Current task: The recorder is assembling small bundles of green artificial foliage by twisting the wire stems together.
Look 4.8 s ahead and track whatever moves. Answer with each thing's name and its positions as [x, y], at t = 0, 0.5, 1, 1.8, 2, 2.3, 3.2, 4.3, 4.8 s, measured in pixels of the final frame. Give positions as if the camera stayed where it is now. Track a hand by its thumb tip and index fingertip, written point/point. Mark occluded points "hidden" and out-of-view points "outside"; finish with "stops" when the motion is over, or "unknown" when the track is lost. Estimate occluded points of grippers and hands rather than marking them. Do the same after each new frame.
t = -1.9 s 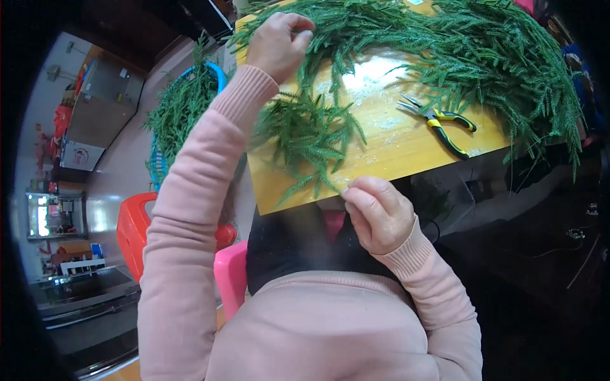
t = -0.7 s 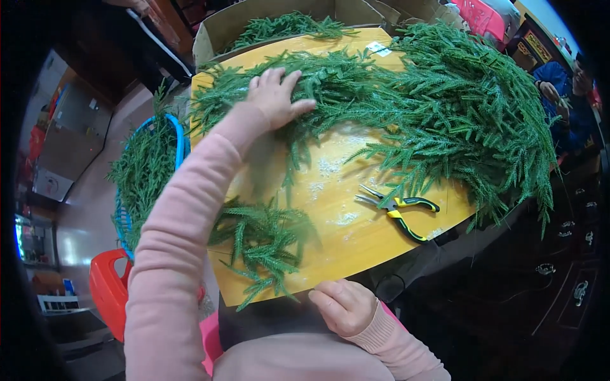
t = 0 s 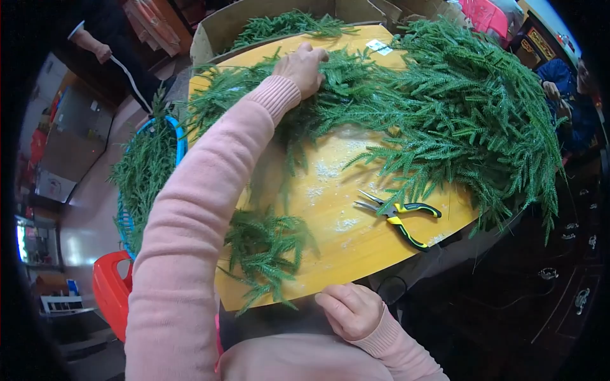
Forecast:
green artificial pine sprig: hidden [330, 68] [259, 42] [283, 332] [287, 334] [296, 342] [266, 328] [293, 322] [292, 322]
left hand: [316, 76]/[322, 56] [320, 84]/[322, 62] [242, 11]/[241, 19] [297, 311]/[294, 311] [304, 315]/[301, 316] [307, 321]/[310, 316] [252, 309]/[251, 285] [283, 322]/[284, 322] [285, 311]/[290, 318]
right hand: [331, 305]/[324, 296] [327, 305]/[318, 300] [333, 295]/[328, 293] [319, 292]/[306, 280] [317, 298]/[304, 289] [343, 306]/[330, 300] [318, 352]/[315, 342] [314, 315]/[298, 305] [307, 318]/[295, 307]

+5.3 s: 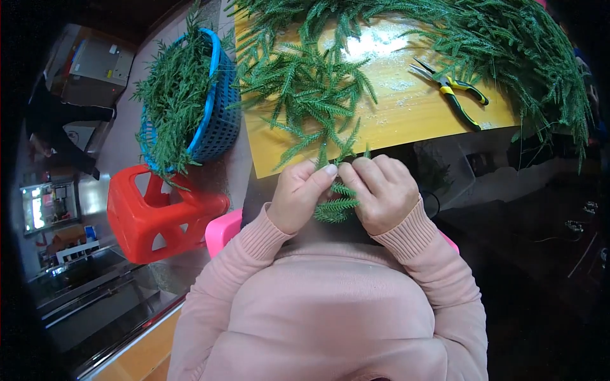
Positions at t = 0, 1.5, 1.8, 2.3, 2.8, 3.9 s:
green artificial pine sprig: [337, 192] [333, 203] [351, 204] [331, 186] [335, 187] [333, 210]
left hand: [333, 168]/[337, 178] [336, 167]/[333, 189] [344, 186]/[334, 193] [329, 166]/[322, 178] [319, 176]/[330, 168] [328, 184]/[335, 184]
right hand: [358, 185]/[350, 168] [355, 190]/[351, 180] [348, 176]/[346, 186] [345, 183]/[349, 176] [349, 186]/[356, 186] [350, 191]/[347, 180]

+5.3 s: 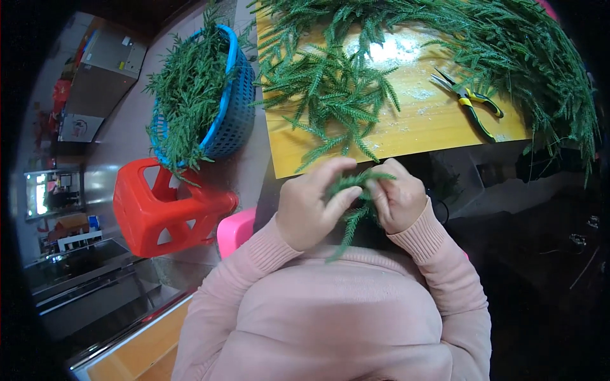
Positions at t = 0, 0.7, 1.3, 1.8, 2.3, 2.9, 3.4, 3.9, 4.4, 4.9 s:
green artificial pine sprig: [356, 200] [320, 87] hidden hidden hidden hidden hidden hidden hidden hidden
green artificial pine sprig: hidden hidden hidden hidden hidden outside outside [321, 63] [347, 116] [352, 170]
left hand: [351, 188]/[346, 181] [275, 90]/[245, 67] [330, 111]/[345, 73] [343, 117]/[354, 61] outside outside outside [327, 62]/[336, 64] [329, 105]/[346, 106] [348, 138]/[343, 114]
right hand: [372, 181]/[371, 174] [385, 172]/[380, 166] [375, 181]/[372, 175] [371, 185]/[368, 180] [378, 182]/[376, 174] [386, 182]/[385, 171] [379, 181]/[377, 176] [396, 167]/[402, 140] [388, 186]/[378, 181] [394, 187]/[383, 181]

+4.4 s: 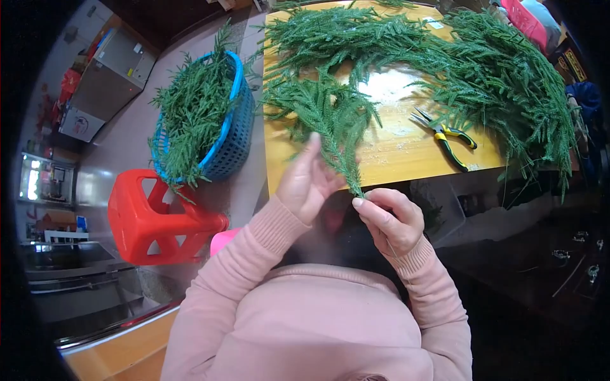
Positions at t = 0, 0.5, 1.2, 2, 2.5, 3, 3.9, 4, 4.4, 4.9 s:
green artificial pine sprig: [335, 148] [337, 193] [348, 200] [349, 204] [348, 203] [343, 218] [331, 233] [333, 232] [333, 233] [354, 214]
left hand: [321, 138]/[335, 140] [335, 166]/[332, 146] [339, 187]/[332, 180] [348, 192]/[342, 199] [344, 186]/[338, 204] [342, 194]/[332, 212] [337, 206]/[328, 222] [340, 201]/[331, 220] [340, 196]/[334, 219] [357, 205]/[350, 204]
right hand: [368, 208]/[359, 202] [371, 207]/[363, 203] [371, 192]/[364, 182] [366, 204]/[360, 193] [365, 203]/[365, 195] [357, 207]/[357, 194] [350, 231]/[352, 211] [353, 226]/[353, 208] [362, 223]/[354, 212] [364, 193]/[367, 186]

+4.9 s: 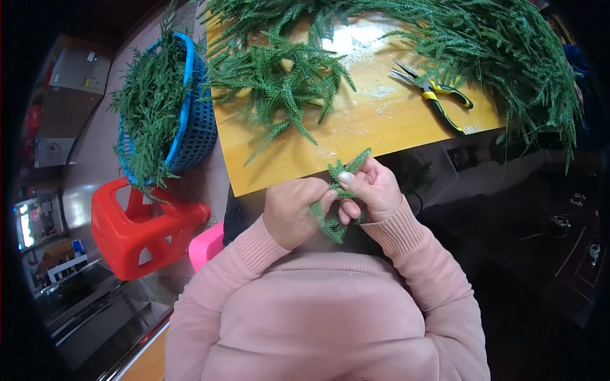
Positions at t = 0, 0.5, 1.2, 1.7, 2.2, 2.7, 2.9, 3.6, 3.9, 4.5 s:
green artificial pine sprig: [334, 202] [317, 193] [314, 198] [290, 232] [312, 214] [323, 207] [326, 211] [334, 189] [336, 182] [310, 163]
left hand: [335, 192]/[327, 190] [310, 181]/[303, 187] [302, 188]/[311, 179] [289, 221]/[288, 229] [309, 185]/[315, 196] [319, 199]/[307, 200] [316, 195]/[314, 195] [302, 239]/[298, 246] [291, 192]/[292, 174] [280, 169]/[295, 167]
right hand: [342, 175]/[346, 164] [323, 198]/[329, 182] [331, 199]/[331, 191] [310, 212]/[304, 203] [329, 196]/[329, 189] [335, 193]/[340, 192] [341, 190]/[343, 185] [367, 173]/[367, 165] [371, 168]/[374, 160] [359, 174]/[360, 163]

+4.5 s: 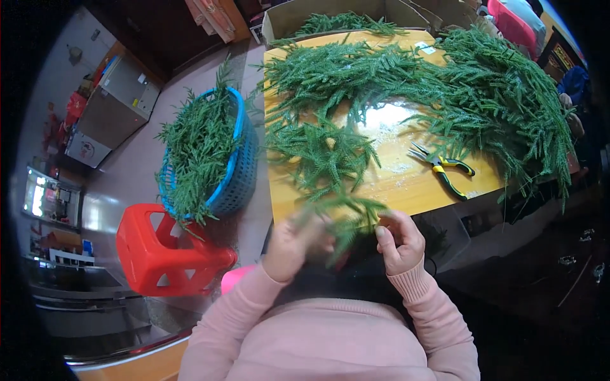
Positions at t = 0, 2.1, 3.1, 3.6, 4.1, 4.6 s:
green artificial pine sprig: [343, 219] [313, 150] hidden hidden hidden hidden
green artificial pine sprig: hidden [368, 184] [347, 148] stops
right hand: [380, 230]/[381, 222] [371, 236]/[368, 233] [392, 227]/[391, 222] [380, 231]/[379, 227] [428, 198]/[429, 192] [418, 48]/[416, 40]

